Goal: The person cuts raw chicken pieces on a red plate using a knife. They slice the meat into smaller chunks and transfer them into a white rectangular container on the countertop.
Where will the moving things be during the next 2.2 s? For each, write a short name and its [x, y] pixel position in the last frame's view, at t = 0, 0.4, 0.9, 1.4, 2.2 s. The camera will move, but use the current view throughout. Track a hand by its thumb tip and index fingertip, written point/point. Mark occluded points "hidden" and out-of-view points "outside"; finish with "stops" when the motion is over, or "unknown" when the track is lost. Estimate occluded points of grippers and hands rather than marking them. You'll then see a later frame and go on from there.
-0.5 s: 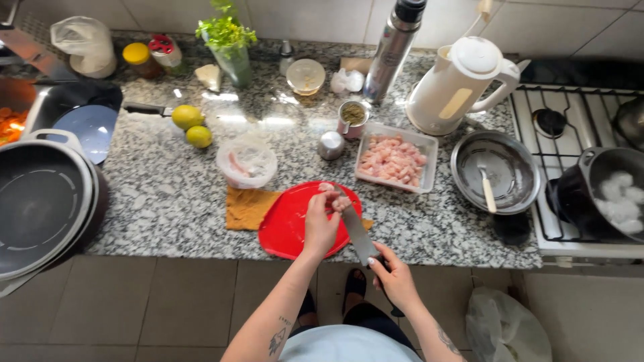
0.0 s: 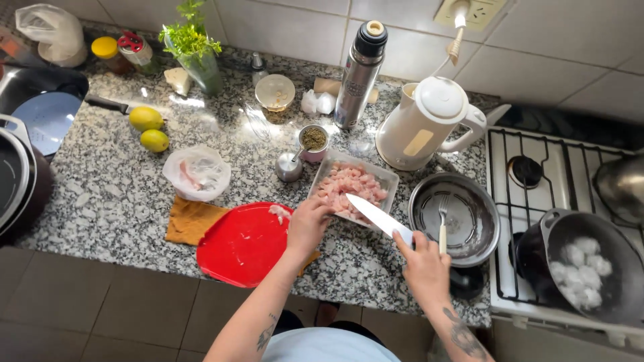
large kitchen knife with black handle: [393, 227] [405, 207] [385, 205] [400, 204] [404, 212]
left hand: [331, 221]/[333, 213] [326, 219]/[332, 211] [321, 224]/[329, 210] [320, 227]/[329, 210] [301, 238]/[309, 214]
right hand: [414, 262]/[397, 236] [420, 215]/[403, 208] [393, 214]/[374, 202] [408, 210]/[399, 207] [445, 241]/[425, 218]

